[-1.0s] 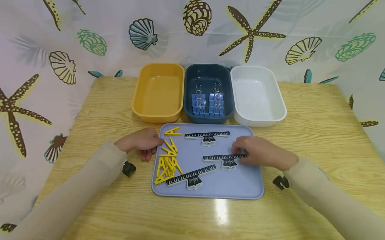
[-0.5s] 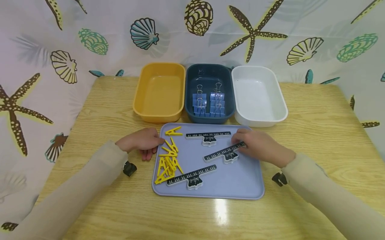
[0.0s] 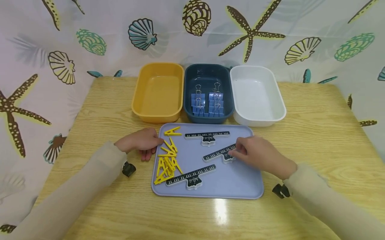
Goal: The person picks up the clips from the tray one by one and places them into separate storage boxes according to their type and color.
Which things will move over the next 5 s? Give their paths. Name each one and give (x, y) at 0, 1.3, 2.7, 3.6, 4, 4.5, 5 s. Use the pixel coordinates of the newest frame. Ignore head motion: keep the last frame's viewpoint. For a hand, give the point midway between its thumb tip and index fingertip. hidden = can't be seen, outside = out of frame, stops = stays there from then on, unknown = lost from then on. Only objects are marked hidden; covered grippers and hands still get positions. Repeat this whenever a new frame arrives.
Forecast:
black piano-key music clip: (226, 153) (227, 151) (232, 151) (236, 145) (238, 141) (242, 135) (245, 130)
right hand: (234, 151) (231, 154) (237, 149) (241, 144) (243, 140) (246, 136) (250, 130)

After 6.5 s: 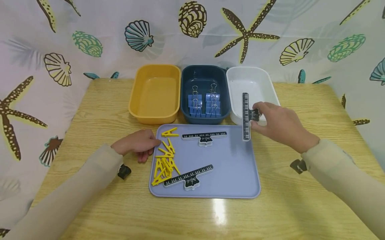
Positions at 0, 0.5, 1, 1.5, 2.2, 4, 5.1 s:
black piano-key music clip: (248, 116) (247, 112) (248, 108) (246, 104) (244, 102) (243, 93) (239, 97)
right hand: (252, 116) (252, 112) (252, 109) (250, 105) (248, 102) (246, 94) (242, 97)

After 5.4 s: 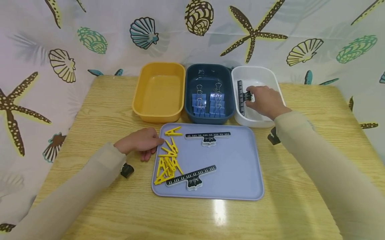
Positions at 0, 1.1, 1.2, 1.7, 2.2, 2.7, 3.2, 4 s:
right hand: (246, 99) (242, 102) (243, 102) (242, 103) (244, 102) (246, 104) (248, 105) (247, 107)

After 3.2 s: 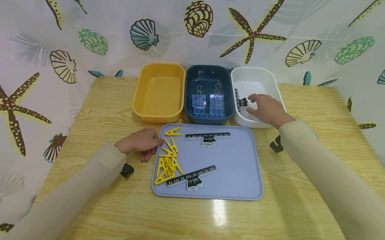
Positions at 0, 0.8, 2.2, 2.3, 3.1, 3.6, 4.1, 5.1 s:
right hand: (247, 106) (247, 108) (244, 115) (244, 115) (238, 125) (233, 132) (228, 139) (216, 159)

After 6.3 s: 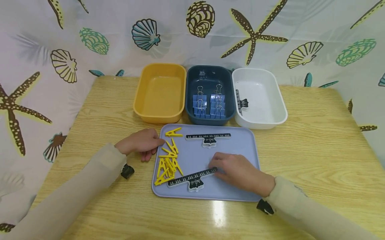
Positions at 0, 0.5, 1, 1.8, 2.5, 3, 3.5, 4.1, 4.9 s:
black piano-key music clip: (194, 179) (205, 179) (215, 172) (210, 156) (210, 154) (209, 154) (210, 153) (213, 152) (216, 151)
right hand: (212, 169) (222, 168) (231, 163) (227, 150) (219, 150) (209, 148) (208, 150) (209, 148) (211, 148)

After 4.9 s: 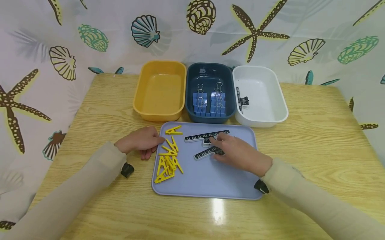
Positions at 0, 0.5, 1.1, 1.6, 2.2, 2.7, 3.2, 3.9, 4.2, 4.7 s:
black piano-key music clip: (217, 149) (221, 149) (223, 148) (220, 148) (221, 147) (221, 148) (222, 148) (222, 148) (223, 149) (225, 150)
black piano-key music clip: (208, 137) (207, 141) (205, 150) (204, 153) stops
right hand: (212, 146) (216, 149) (218, 151) (217, 151) (219, 145) (225, 145) (226, 145) stops

